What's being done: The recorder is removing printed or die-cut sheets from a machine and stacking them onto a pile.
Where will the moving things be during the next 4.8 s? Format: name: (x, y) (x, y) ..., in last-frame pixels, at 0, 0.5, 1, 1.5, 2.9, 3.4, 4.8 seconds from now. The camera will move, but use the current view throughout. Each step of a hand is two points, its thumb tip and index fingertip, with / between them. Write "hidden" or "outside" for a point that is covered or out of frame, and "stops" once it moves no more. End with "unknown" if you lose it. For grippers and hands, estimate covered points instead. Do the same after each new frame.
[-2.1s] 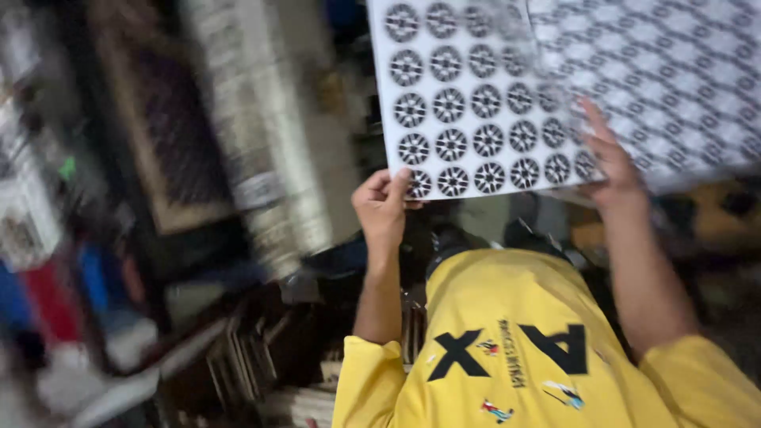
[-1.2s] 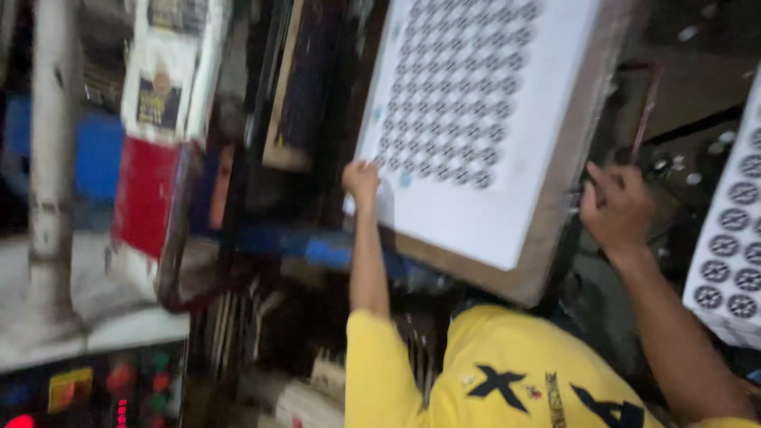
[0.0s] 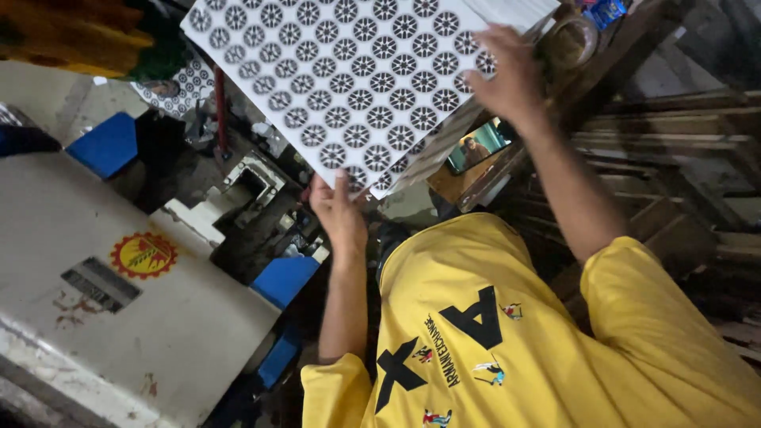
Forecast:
wheel-print sticker sheet: (345, 77) (212, 224) (175, 241) (55, 320) (55, 320) hidden hidden
wheel-print sticker sheet: hidden (459, 47) (459, 47) (459, 47) (282, 159) (241, 146) hidden
wheel-print sticker sheet: hidden hidden hidden hidden (324, 99) (324, 99) (343, 76)
left hand: (344, 169)/(346, 161) (234, 309)/(245, 298) (210, 282)/(218, 283) (205, 369)/(213, 358) (232, 297)/(239, 290) (211, 275)/(223, 274) (346, 176)/(353, 171)
right hand: (467, 78)/(477, 39) (320, 165)/(303, 147) (254, 207)/(238, 193) (358, 165)/(344, 131) (328, 158)/(311, 146) (256, 201)/(236, 181) (367, 159)/(359, 124)

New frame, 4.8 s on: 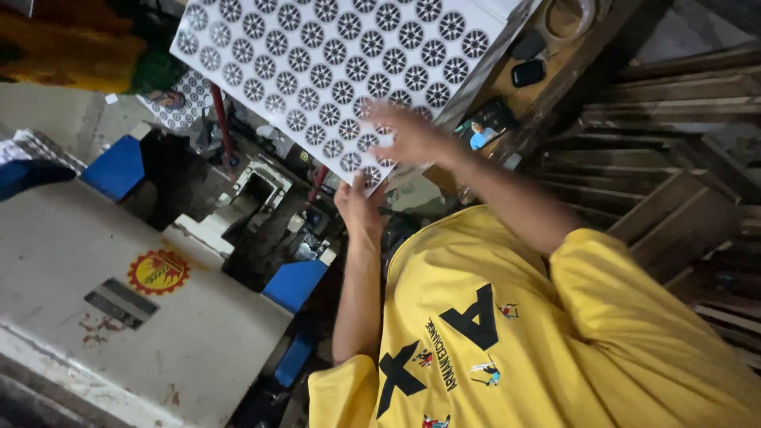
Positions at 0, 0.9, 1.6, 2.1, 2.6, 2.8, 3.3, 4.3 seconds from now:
wheel-print sticker sheet: (339, 71) (180, 230) (109, 306) hidden hidden hidden hidden hidden
wheel-print sticker sheet: hidden (367, 93) (367, 93) (367, 93) (334, 89) (311, 128) (180, 225) hidden
left hand: (351, 173)/(359, 167) (233, 275)/(241, 274) (216, 370)/(215, 362) (357, 212)/(357, 204) (340, 179)/(343, 173) (287, 225)/(288, 206) (233, 281)/(245, 276) (305, 249)/(305, 240)
right hand: (371, 155)/(360, 119) (252, 189)/(229, 181) (346, 168)/(327, 143) (369, 176)/(353, 149) (451, 75)/(458, 33) (448, 88)/(438, 62) (266, 171)/(253, 155) (385, 120)/(364, 79)

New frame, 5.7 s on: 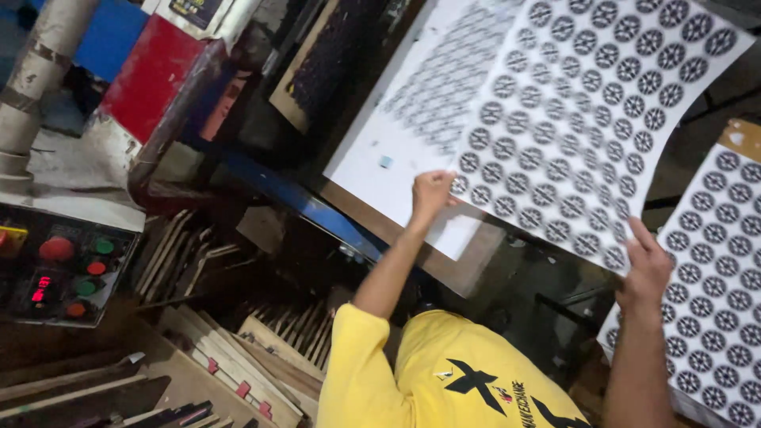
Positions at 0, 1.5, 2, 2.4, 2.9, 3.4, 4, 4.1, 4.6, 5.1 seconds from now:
wheel-print sticker sheet: (577, 125) hidden hidden (425, 111) hidden hidden hidden hidden hidden hidden
wheel-print sticker sheet: (708, 291) (660, 314) (629, 303) (592, 290) (488, 107) (474, 77) hidden hidden hidden hidden
wheel-print sticker sheet: hidden hidden hidden (685, 312) (685, 312) (685, 312) (685, 312) (685, 312) (674, 257) (537, 143)
left hand: (454, 173)/(457, 180) (671, 301)/(659, 293) unknown

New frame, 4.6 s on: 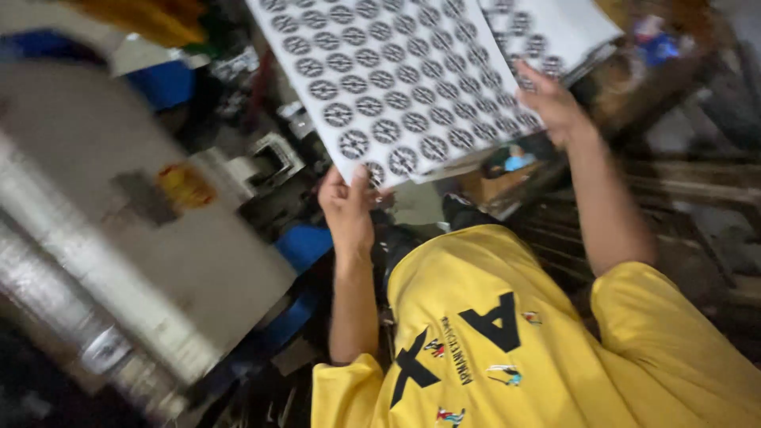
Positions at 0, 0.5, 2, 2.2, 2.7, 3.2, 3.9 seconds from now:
wheel-print sticker sheet: (392, 77) (251, 125) hidden hidden (122, 222) hidden hidden
wheel-print sticker sheet: (547, 36) (547, 36) (461, 55) (458, 58) (271, 139) (214, 165) hidden
left hand: (360, 169)/(363, 158) (246, 223)/(251, 226) (410, 164)/(418, 166) (407, 151)/(410, 147) (270, 227)/(281, 221) (230, 224)/(236, 228) outside/(385, 382)
right hand: (514, 98)/(519, 66) (335, 134)/(324, 112) (425, 157)/(429, 119) (525, 115)/(544, 82) (417, 120)/(400, 108) (307, 158)/(298, 142) (415, 163)/(425, 121)

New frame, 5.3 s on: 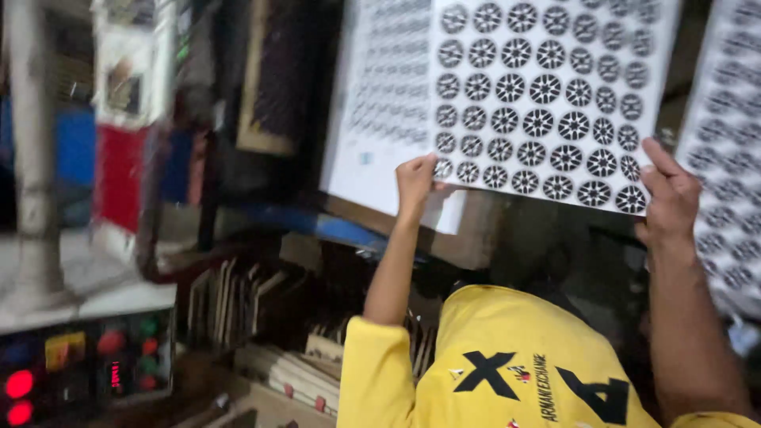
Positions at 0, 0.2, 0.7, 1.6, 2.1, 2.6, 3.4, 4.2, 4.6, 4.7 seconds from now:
wheel-print sticker sheet: (545, 95) (505, 79) (428, 72) hidden hidden hidden hidden hidden hidden hidden
wheel-print sticker sheet: (728, 155) (728, 155) (728, 155) outside outside (507, 66) (387, 11) hidden hidden hidden
wheel-print sticker sheet: hidden hidden hidden hidden (742, 206) (742, 206) (742, 206) outside outside outside
left hand: (436, 154)/(443, 162) (412, 136)/(412, 143) (368, 151)/(371, 149) (584, 211)/(586, 228) (632, 193)/(638, 183) (415, 134)/(415, 142) (411, 173)/(410, 168) (637, 207)/(639, 208) (601, 179)/(607, 165) (530, 172)/(533, 171)
right hand: (641, 167)/(641, 143) (565, 139)/(573, 115) (562, 160)/(560, 146) (617, 223)/(652, 206) (748, 267)/(754, 240) (588, 140)/(601, 112) (612, 206)/(653, 181) (689, 231)/(726, 209) (712, 245)/(715, 219) (685, 221)/(677, 192)

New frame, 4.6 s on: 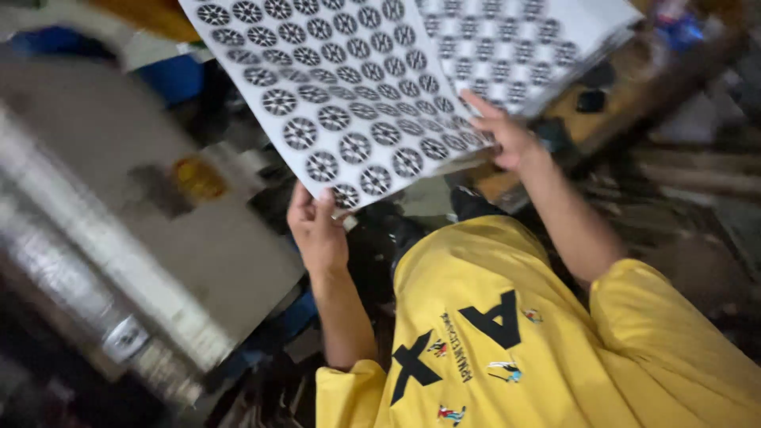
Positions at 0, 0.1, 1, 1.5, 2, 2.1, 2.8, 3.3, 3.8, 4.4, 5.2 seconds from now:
wheel-print sticker sheet: (339, 89) (246, 150) (76, 276) (76, 276) (76, 276) (76, 276) (76, 276) hidden hidden hidden hidden
wheel-print sticker sheet: (523, 48) (523, 48) (523, 48) (523, 48) (523, 48) (422, 51) (292, 101) (248, 145) hidden hidden (129, 243)
wheel-print sticker sheet: hidden hidden hidden hidden hidden hidden (482, 67) (482, 67) (482, 67) (422, 44) (308, 131)
left hand: (325, 188)/(323, 170) (292, 220)/(299, 212) (213, 257)/(216, 254) (308, 416)/(390, 394) (400, 169)/(409, 170) (401, 159)/(412, 158) (258, 235)/(273, 230) (239, 242)/(244, 246) (257, 279)/(266, 273) (405, 151)/(416, 162) (260, 241)/(272, 234)
right hand: (471, 118)/(460, 95) (435, 125)/(417, 106) (313, 165)/(299, 157) (419, 167)/(416, 121) (419, 159)/(419, 154) (425, 153)/(422, 142) (384, 116)/(369, 103) (302, 181)/(294, 177) (407, 149)/(408, 107) (417, 146)/(416, 104) (390, 115)/(369, 93)

